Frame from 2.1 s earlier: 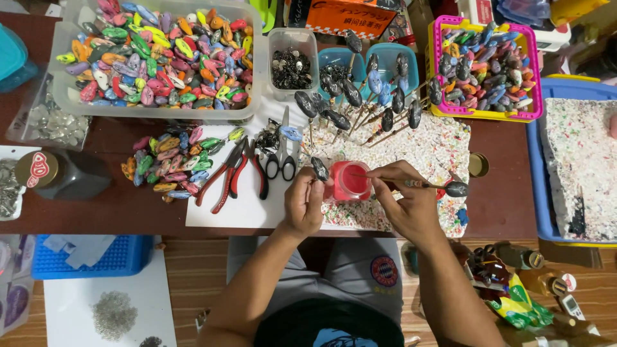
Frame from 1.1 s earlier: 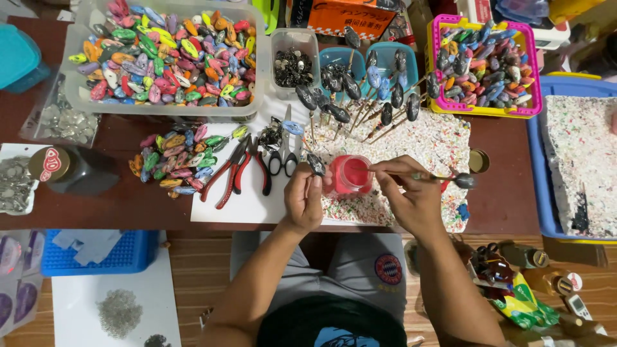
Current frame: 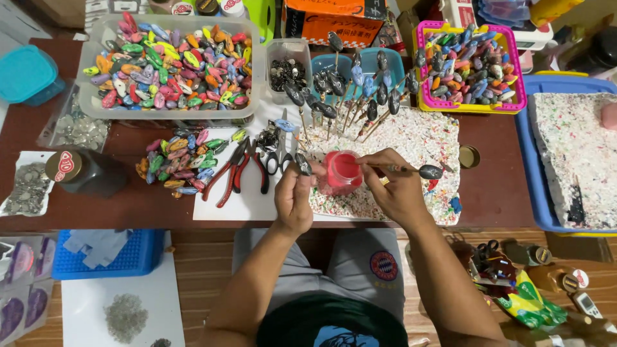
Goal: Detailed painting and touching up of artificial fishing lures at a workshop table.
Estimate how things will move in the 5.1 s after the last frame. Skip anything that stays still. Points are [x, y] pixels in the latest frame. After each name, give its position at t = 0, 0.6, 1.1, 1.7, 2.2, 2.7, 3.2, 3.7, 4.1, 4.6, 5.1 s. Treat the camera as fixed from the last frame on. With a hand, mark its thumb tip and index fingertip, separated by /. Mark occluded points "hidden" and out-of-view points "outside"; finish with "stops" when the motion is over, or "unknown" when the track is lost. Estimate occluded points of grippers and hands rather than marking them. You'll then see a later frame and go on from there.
dark fishing lure on a wooden stick: [303, 165] [302, 173] [308, 179] [314, 191] [317, 193] [316, 196] [308, 188] [303, 178] [304, 176] [304, 174] [325, 192]
dark fishing lure on a paint-stained stick: [430, 172] [422, 174] [482, 168] [459, 206] [456, 209] [458, 211] [475, 206] [443, 176] [426, 173] [459, 166] [481, 191]
left hand: [306, 175]/[326, 171] [304, 183]/[322, 178] [308, 188]/[324, 182] [310, 199]/[329, 193] [313, 198]/[331, 193] [314, 200]/[331, 192] [307, 196]/[326, 190] [301, 185]/[322, 182] [301, 181]/[321, 181] [302, 183]/[321, 180] [310, 194]/[326, 185]
right hand: [363, 166]/[357, 161] [361, 168]/[355, 162] [402, 172]/[391, 174] [361, 189]/[355, 184] [354, 192]/[349, 185] [353, 194]/[349, 190] [391, 191]/[371, 186] [362, 170]/[358, 167] [354, 168]/[350, 164] [373, 170]/[366, 172] [404, 190]/[382, 188]

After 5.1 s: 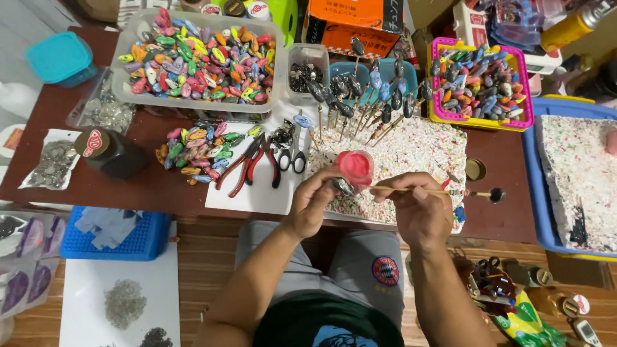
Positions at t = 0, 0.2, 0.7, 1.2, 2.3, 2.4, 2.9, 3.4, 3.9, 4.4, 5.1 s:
dark fishing lure on a wooden stick: [343, 187] [340, 193] [342, 197] [344, 196] [328, 165] [326, 160] [327, 154] [327, 155] [327, 151] [331, 132] [332, 133]
dark fishing lure on a paint-stained stick: [496, 195] [487, 195] [485, 189] [484, 187] [521, 191] [488, 165] [449, 156] [447, 155] stops
left hand: [330, 187]/[344, 181] [332, 184]/[352, 186] [334, 189]/[352, 193] [336, 187]/[352, 192] [326, 178]/[329, 164] [325, 173]/[323, 160] [326, 167]/[326, 152] [324, 170]/[325, 161] [324, 162]/[323, 157] [333, 148]/[332, 144] [336, 149]/[335, 143]
right hand: [421, 190]/[399, 187] [396, 200]/[387, 198] [384, 202]/[378, 199] [382, 200]/[376, 197] [425, 161]/[417, 160] [411, 160]/[403, 161] [394, 165]/[393, 167] stops

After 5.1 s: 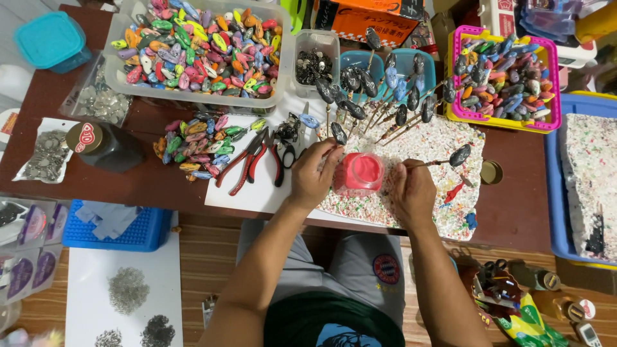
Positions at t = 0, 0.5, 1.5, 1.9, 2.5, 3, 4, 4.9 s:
dark fishing lure on a wooden stick: [338, 133] [342, 127] [341, 129] [338, 127] [323, 140] [324, 138] [327, 134] [328, 130]
dark fishing lure on a paint-stained stick: [460, 155] [460, 157] [462, 158] [465, 158] [464, 158] [464, 159] [467, 165] [476, 174]
left hand: [342, 150]/[341, 144] [342, 148]/[342, 141] [345, 148]/[343, 143] [342, 152]/[340, 143] [325, 152]/[326, 147] [326, 152]/[328, 147] [329, 153]/[328, 147] [366, 202]/[344, 157]

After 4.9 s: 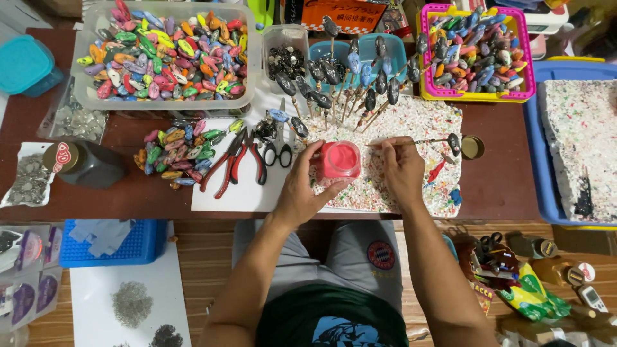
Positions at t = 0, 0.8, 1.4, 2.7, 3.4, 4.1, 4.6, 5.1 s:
dark fishing lure on a paint-stained stick: [453, 145] [456, 115] [444, 112] stops
open jar of red paint: [338, 163] [359, 161] stops
left hand: [348, 184]/[322, 142] [370, 181]/[348, 140] [365, 185]/[337, 151] [567, 173]/[559, 161] [545, 171]/[535, 159] stops
right hand: [387, 144]/[386, 146] [393, 139]/[395, 138] [386, 142]/[389, 135] [552, 196]/[560, 192] [614, 170]/outside outside outside outside

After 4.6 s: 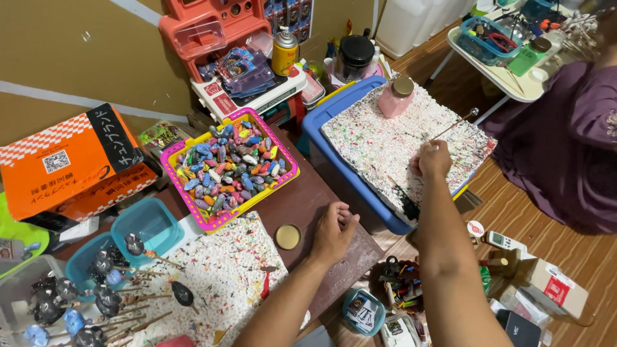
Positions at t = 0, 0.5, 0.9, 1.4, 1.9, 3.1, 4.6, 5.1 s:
dark fishing lure on a paint-stained stick: [182, 294] [182, 294] [182, 294] [182, 294] [182, 294] [182, 294] [224, 279] [240, 280]
open jar of red paint: [175, 342] [175, 342] [175, 342] [175, 342] [175, 342] [175, 342] outside outside
dark fishing lure on a wooden stick: [473, 113] [467, 112] [465, 120] [474, 117] [471, 155] outside outside outside
left hand: [358, 218]/[346, 209] [354, 221]/[344, 211] [354, 220]/[346, 210] [355, 216]/[343, 209] [356, 217]/[345, 207] outside outside outside
right hand: [413, 144]/[419, 143] [424, 140]/[428, 145] [427, 140]/[427, 144] [431, 139]/[431, 140] [409, 178]/[407, 176] [207, 315]/[214, 312] [214, 286]/[210, 291] [223, 280]/[218, 283]

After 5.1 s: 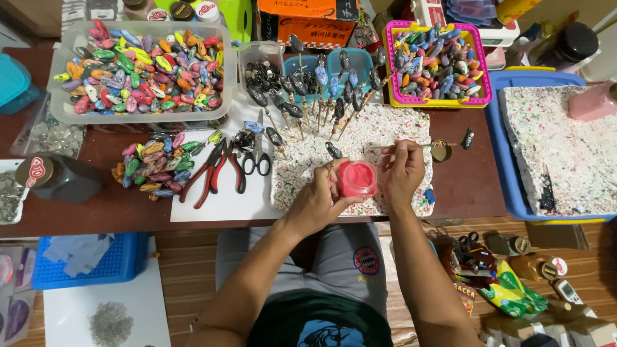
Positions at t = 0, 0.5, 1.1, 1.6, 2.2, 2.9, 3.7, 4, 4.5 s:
dark fishing lure on a paint-stained stick: [468, 139] [505, 155] [442, 172] [428, 177] [453, 185] [469, 233] [460, 252] [459, 250] [460, 244]
dark fishing lure on a wooden stick: [333, 150] [337, 143] [316, 142] [308, 153] [310, 169] [318, 196] [321, 208] stops
left hand: [358, 197]/[335, 179] [360, 194]/[336, 172] [307, 169]/[315, 182] [304, 174]/[319, 174] [303, 184]/[321, 186] [318, 204]/[331, 203] stops
right hand: [406, 144]/[398, 144] [426, 152]/[417, 151] [378, 166]/[369, 165] [371, 168]/[364, 163] [382, 173]/[375, 170] [398, 199]/[379, 189] [362, 212]/[359, 205] [360, 210]/[356, 205] [358, 216]/[354, 212]

